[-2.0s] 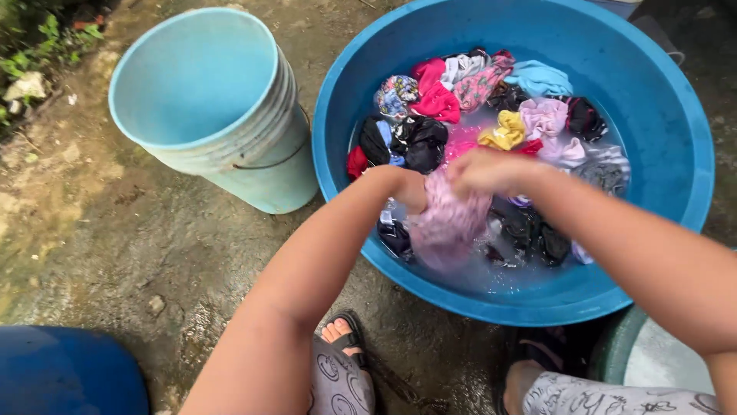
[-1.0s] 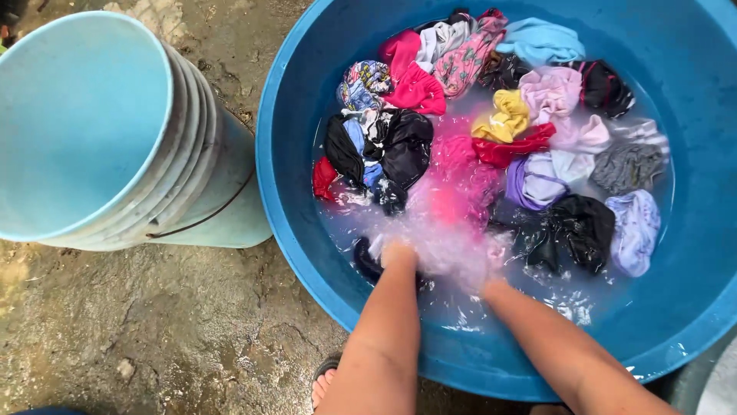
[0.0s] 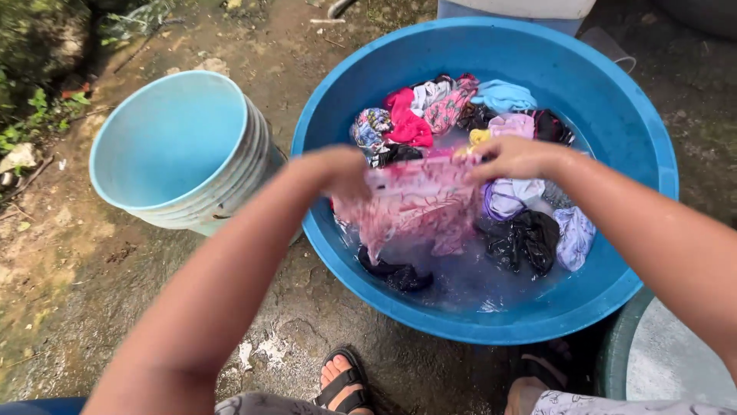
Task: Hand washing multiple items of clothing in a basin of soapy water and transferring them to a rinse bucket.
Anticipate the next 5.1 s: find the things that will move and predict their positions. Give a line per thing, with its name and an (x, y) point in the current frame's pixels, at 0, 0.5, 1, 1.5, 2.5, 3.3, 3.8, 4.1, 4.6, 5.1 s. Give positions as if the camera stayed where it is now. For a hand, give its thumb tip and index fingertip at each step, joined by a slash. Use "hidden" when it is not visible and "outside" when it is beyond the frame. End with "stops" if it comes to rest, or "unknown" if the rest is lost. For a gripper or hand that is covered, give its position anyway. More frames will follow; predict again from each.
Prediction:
light pink patterned garment: (412, 205) (433, 243) (430, 225) (410, 122) (441, 124) (431, 247) (360, 129) (217, 115) hidden hidden
hot pink and red garment: (445, 168) (445, 168) (445, 168) (445, 168) (445, 168) (445, 168) (445, 168) (432, 177) (443, 181) (455, 195)
left hand: (365, 200)/(348, 191) (435, 266)/(420, 246) (413, 208)/(408, 212) (281, 64)/(306, 61) (411, 112)/(427, 116) (475, 278)/(474, 271) (388, 176)/(379, 152) (183, 72)/(165, 49) (369, 113)/(373, 96) (436, 253)/(437, 247)
right hand: (468, 175)/(462, 173) (451, 269)/(449, 256) (426, 257)/(427, 235) (431, 128)/(429, 129) (466, 84)/(426, 91) (405, 249)/(406, 253) (408, 134)/(401, 151) (437, 184)/(440, 187) (456, 269)/(454, 259) (460, 267)/(458, 244)

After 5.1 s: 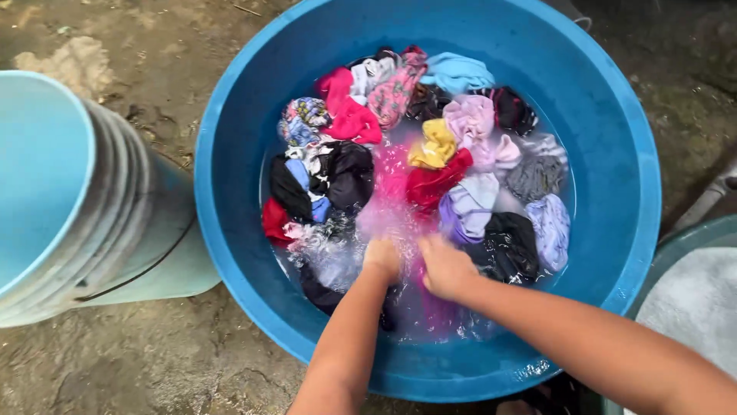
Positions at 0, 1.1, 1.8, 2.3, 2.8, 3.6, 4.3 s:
hot pink and red garment: (415, 207) (432, 166) (358, 157) (372, 148) (394, 195) (396, 206) (395, 181)
left hand: (397, 257)/(398, 248) (389, 159)/(387, 153) (296, 165)/(312, 156) (337, 134)/(365, 131) (342, 162)/(375, 159) (345, 164)/(367, 162) (341, 142)/(340, 141)
right hand: (426, 280)/(421, 253) (500, 114)/(488, 107) (419, 125)/(406, 98) (404, 98)/(371, 95) (462, 161)/(425, 144) (425, 160)/(405, 148) (426, 176)/(395, 153)

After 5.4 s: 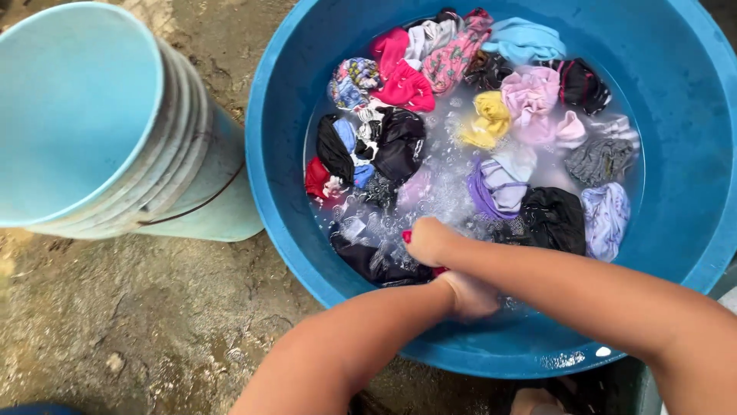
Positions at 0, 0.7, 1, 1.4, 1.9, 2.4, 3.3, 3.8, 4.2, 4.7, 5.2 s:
hot pink and red garment: (424, 256) (22, 134) (118, 155) stops
lavender garment with purple trim: (501, 184) (501, 184) (501, 184) (488, 188) (478, 136) (464, 136) (453, 212) (452, 226) (436, 211) (449, 215) (428, 199)
left hand: (470, 308)/(479, 300) (137, 101)/(109, 69) (409, 195)/(412, 167) (461, 214)/(447, 169) (401, 114)/(404, 103) (390, 120)/(389, 105) (439, 203)/(431, 210) (432, 265)/(436, 203) (414, 229)/(408, 210) (412, 241)/(409, 231) (406, 122)/(403, 127)
right hand: (405, 238)/(421, 240) (431, 125)/(439, 117) (514, 213)/(525, 199) (495, 178)/(490, 174) (536, 119)/(545, 108) (536, 98)/(526, 88) (512, 167)/(501, 159) (479, 247)/(454, 200) (469, 243)/(457, 212) (468, 246)/(458, 220) (459, 198)/(468, 165)

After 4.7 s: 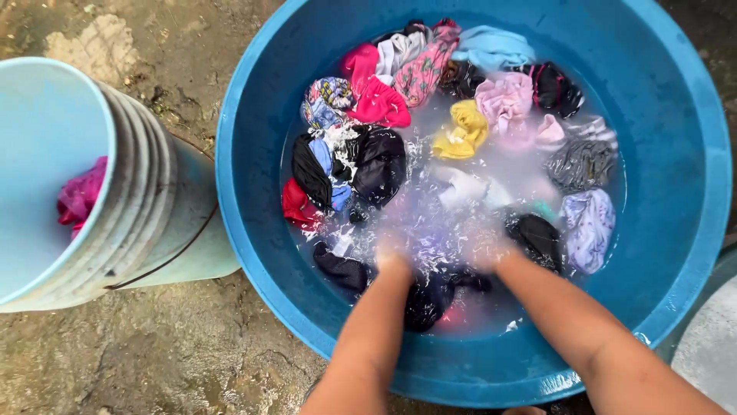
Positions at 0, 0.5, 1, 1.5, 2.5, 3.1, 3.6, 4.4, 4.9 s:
lavender garment with purple trim: (438, 225) (407, 211) (426, 60) (419, 92) (471, 179) (481, 200) (470, 251) (197, 85) (96, 175)
left hand: (405, 251)/(401, 241) (383, 137)/(381, 143) outside (360, 92)/(416, 118) (443, 157)/(444, 153) (499, 212)/(487, 201) (503, 285)/(503, 265) (124, 98)/(140, 94) (141, 120)/(154, 120)
right hand: (461, 252)/(448, 227) (446, 208)/(452, 172) (429, 138)/(446, 129) (450, 60)/(421, 41) (521, 151)/(489, 143) (467, 173)/(450, 184) (433, 224)/(435, 236) (419, 157)/(406, 167) (456, 201)/(467, 209)

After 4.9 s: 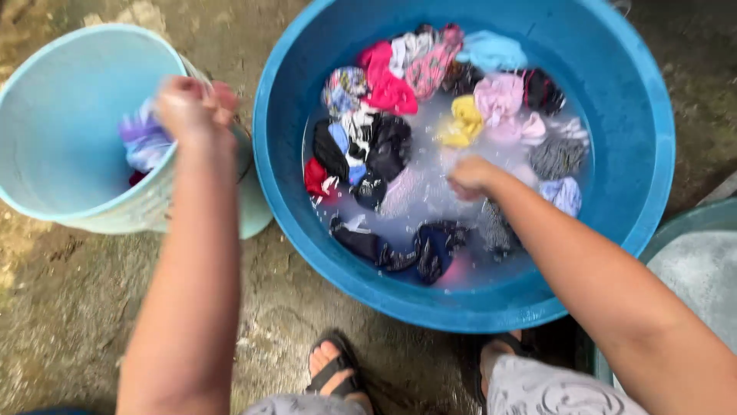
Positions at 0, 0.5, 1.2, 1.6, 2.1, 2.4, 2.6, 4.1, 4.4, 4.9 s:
black garment: (497, 231) (498, 226) (453, 205) (450, 179) (442, 170) (436, 182) (438, 189) (516, 98) (491, 116) (510, 134)
left hand: (187, 81)/(195, 84) (434, 211)/(427, 212) (415, 194)/(412, 187) (377, 171)/(369, 165) (399, 191)/(394, 169) (410, 225)/(399, 184) (416, 232)/(396, 205) (434, 154)/(414, 131) (428, 117)/(438, 120) (496, 185)/(495, 163)
right hand: (447, 178)/(456, 187) (474, 235)/(482, 224) (478, 176)/(481, 172) (505, 167)/(510, 164) (443, 195)/(451, 166) (435, 228)/(437, 186) (444, 238)/(447, 199) (558, 89)/(514, 80) (513, 104)/(483, 110) (428, 154)/(413, 167)

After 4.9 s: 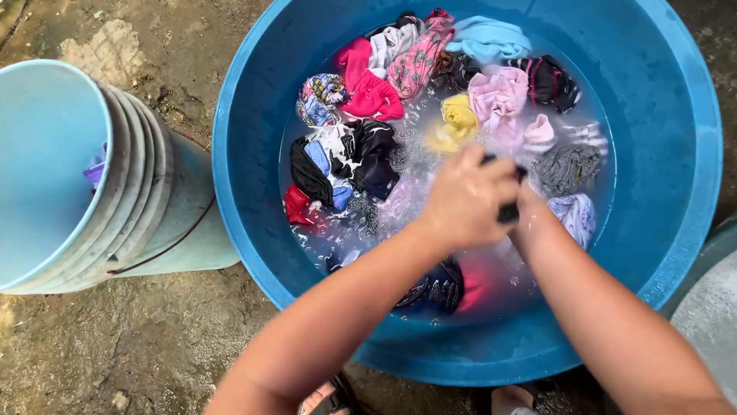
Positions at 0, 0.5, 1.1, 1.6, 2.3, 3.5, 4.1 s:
black garment: (507, 194) (449, 260) (4, 116) hidden hidden hidden hidden
gray and pink striped garment: (585, 135) (585, 135) (585, 135) (519, 175) (433, 179) (442, 161) (463, 182)
left hand: (508, 217)/(505, 191) (485, 297)/(486, 290) outside (377, 163)/(342, 118) (391, 164)/(392, 164) (436, 226)/(428, 207) (453, 193)/(424, 162)
right hand: (429, 175)/(413, 188) (413, 238)/(427, 240) (341, 133)/(353, 114) (480, 212)/(486, 191) (475, 187)/(466, 165) (445, 239)/(445, 224) (487, 151)/(484, 134)

